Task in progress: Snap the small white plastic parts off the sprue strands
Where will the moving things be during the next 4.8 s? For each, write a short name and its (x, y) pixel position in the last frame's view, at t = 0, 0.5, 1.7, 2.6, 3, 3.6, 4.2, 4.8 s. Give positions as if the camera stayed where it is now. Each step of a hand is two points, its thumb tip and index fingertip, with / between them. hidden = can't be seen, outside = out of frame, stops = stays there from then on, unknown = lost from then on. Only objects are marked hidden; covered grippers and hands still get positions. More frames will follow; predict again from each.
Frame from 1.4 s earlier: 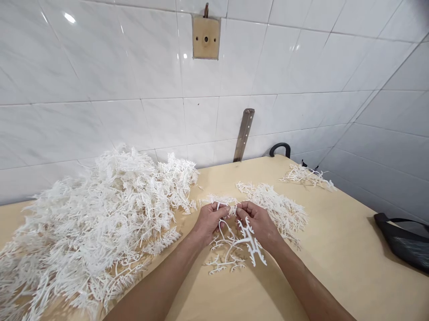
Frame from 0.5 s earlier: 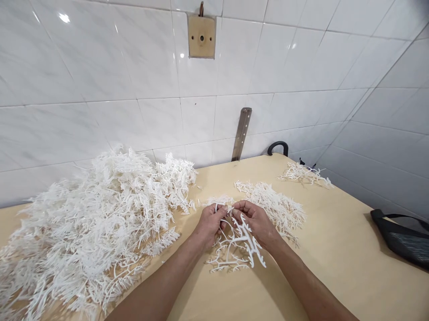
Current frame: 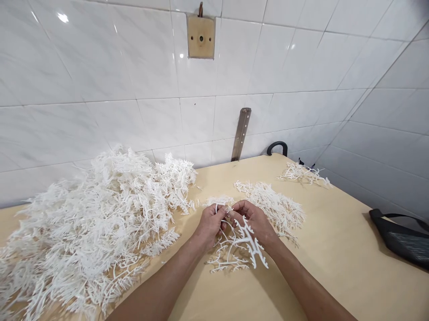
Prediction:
right hand: (230, 213)/(232, 213) (229, 213)/(234, 218) (233, 210)/(231, 210) (229, 208)/(230, 211) (233, 210)/(230, 210) (234, 212)/(233, 212) (244, 205)/(242, 205) (226, 211)/(226, 212)

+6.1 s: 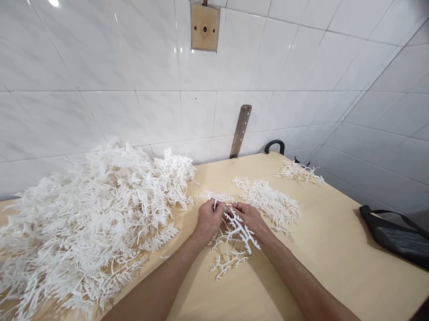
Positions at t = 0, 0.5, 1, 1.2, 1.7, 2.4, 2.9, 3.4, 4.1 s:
right hand: (225, 209)/(226, 212) (225, 210)/(230, 213) (231, 208)/(231, 211) (239, 207)/(238, 202) (232, 207)/(230, 211) (228, 210)/(228, 211) (229, 208)/(230, 213) (229, 208)/(229, 214) (226, 212)/(233, 215)

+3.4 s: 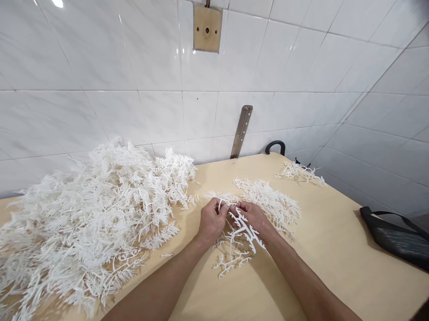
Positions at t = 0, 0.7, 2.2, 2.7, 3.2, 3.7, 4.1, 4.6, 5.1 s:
white branched plastic sprue strand: (235, 231) (234, 232) (226, 231) (225, 233) (226, 234) (227, 233) stops
left hand: (226, 207)/(226, 210) (224, 210)/(226, 213) (233, 203)/(231, 200) (230, 210)/(226, 205) (241, 218)/(233, 210) (233, 205)/(227, 210) (231, 202)/(225, 210) (230, 202)/(224, 208) (226, 199)/(219, 208)
right hand: (229, 208)/(230, 214) (227, 211)/(233, 215) (230, 208)/(229, 209) (232, 205)/(235, 210) (234, 201)/(235, 208) (234, 200)/(236, 212) (233, 202)/(234, 212) (231, 205)/(228, 208) (241, 203)/(240, 204)

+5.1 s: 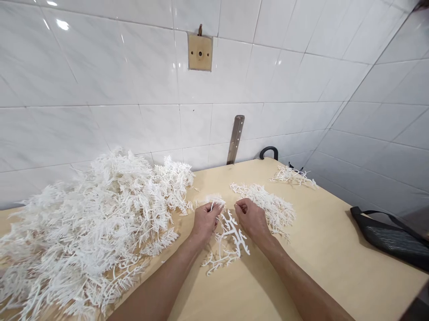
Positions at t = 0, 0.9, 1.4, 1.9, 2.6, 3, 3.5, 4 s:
left hand: (223, 203)/(217, 213) (227, 208)/(228, 211) (222, 207)/(225, 212) (224, 212)/(228, 215) (219, 212)/(223, 199) (223, 220)/(226, 223) (221, 214)/(224, 225) (224, 219)/(226, 227)
right hand: (238, 207)/(237, 208) (227, 209)/(225, 210) (228, 213)/(229, 219) (246, 196)/(243, 199) (231, 205)/(231, 211) (233, 204)/(231, 209) stops

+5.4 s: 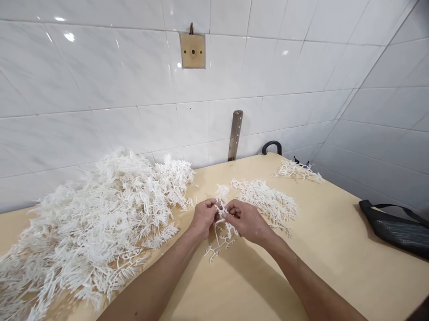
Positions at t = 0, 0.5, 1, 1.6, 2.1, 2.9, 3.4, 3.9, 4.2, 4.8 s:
white branched plastic sprue strand: (222, 224) (214, 229) (224, 230) (225, 230) (225, 231) (225, 232) (224, 228) stops
left hand: (225, 205)/(222, 207) (230, 206)/(223, 211) (231, 207)/(230, 215) (230, 212)/(226, 219) (226, 208)/(225, 216) (225, 211)/(224, 217) (223, 205)/(222, 211) (229, 206)/(226, 212) (228, 206)/(225, 214) (223, 205)/(221, 213)
right hand: (225, 214)/(227, 215) (208, 256)/(209, 256) (237, 205)/(235, 209) (241, 202)/(238, 206) (230, 207)/(229, 211) (237, 204)/(236, 210) (227, 206)/(227, 209) (228, 211)/(231, 216) (227, 211)/(229, 214) (228, 211)/(230, 212)

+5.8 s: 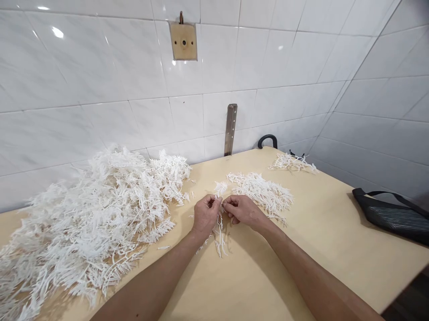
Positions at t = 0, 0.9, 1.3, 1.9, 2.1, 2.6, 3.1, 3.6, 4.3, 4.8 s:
white branched plastic sprue strand: (220, 220) (219, 221) (219, 221) (220, 223) (218, 219) (219, 220) (219, 221) (220, 221) (223, 209) (220, 219)
left hand: (222, 198)/(219, 206) (223, 200)/(219, 209) (222, 199)/(219, 207) (221, 200)/(219, 208) (218, 197)/(216, 204) (222, 198)/(219, 207) (221, 199)/(219, 208) (223, 199)/(221, 205) (229, 208)/(230, 213) (226, 194)/(226, 203)
right hand: (224, 206)/(225, 210) (225, 207)/(225, 211) (224, 206)/(222, 208) (225, 203)/(224, 204) (231, 199)/(232, 201) (222, 206)/(225, 210) (226, 205)/(224, 209) (235, 199)/(235, 199) (233, 191)/(235, 194) (228, 199)/(231, 198)

